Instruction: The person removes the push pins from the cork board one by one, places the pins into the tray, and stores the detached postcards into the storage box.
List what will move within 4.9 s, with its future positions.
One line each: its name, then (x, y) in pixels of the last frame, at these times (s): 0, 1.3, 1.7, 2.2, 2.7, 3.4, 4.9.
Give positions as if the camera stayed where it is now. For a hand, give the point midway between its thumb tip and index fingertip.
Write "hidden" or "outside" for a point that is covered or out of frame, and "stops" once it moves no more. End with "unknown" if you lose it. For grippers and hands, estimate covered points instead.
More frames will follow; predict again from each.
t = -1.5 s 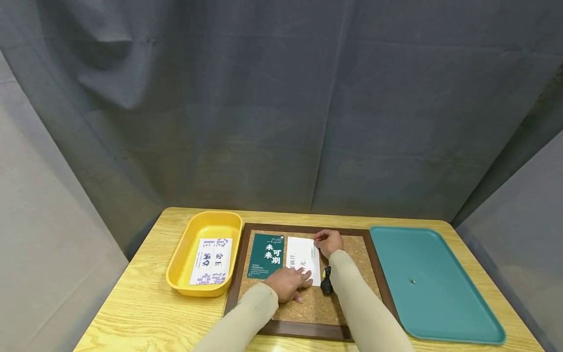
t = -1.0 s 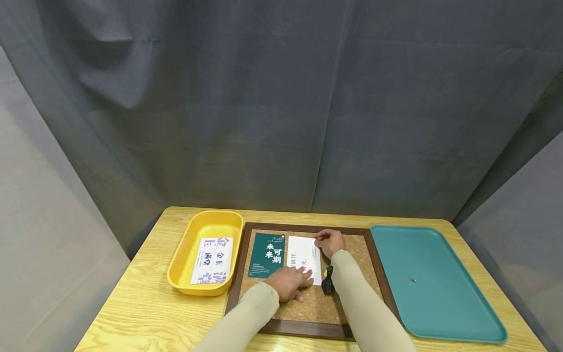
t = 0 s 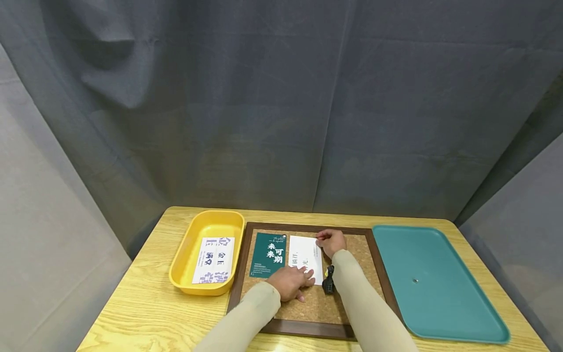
small metal push pin: (317, 239) (317, 239) (317, 238) (320, 237) (348, 234) (423, 269) (427, 293)
right hand: (324, 238) (324, 238) (324, 237) (328, 235) (355, 233) (422, 265) (436, 279)

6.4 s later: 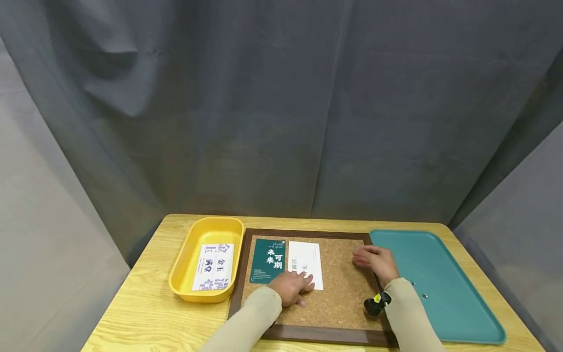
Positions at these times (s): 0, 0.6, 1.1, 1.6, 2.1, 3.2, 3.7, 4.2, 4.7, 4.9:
right hand: (361, 246) (343, 241) (336, 240) (335, 240) (335, 242) (325, 249) stops

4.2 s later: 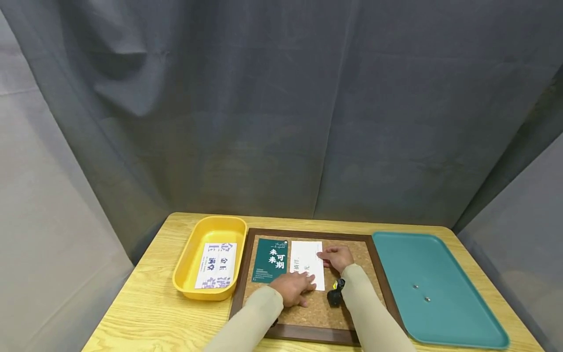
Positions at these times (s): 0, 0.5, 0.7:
left hand: (320, 293) (309, 287) (297, 281)

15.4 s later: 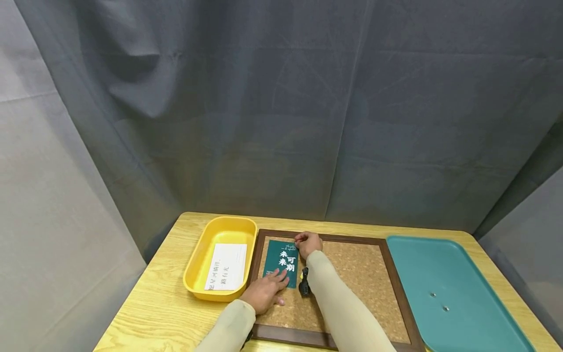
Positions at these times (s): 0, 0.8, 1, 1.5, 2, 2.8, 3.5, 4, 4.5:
small metal push pin: (296, 242) (296, 241) (296, 241) (297, 240) (297, 238) (299, 237) (309, 240) (333, 246) (370, 254)
right hand: (303, 240) (303, 240) (304, 240) (304, 239) (305, 237) (307, 236) (318, 239) (342, 245) (375, 251)

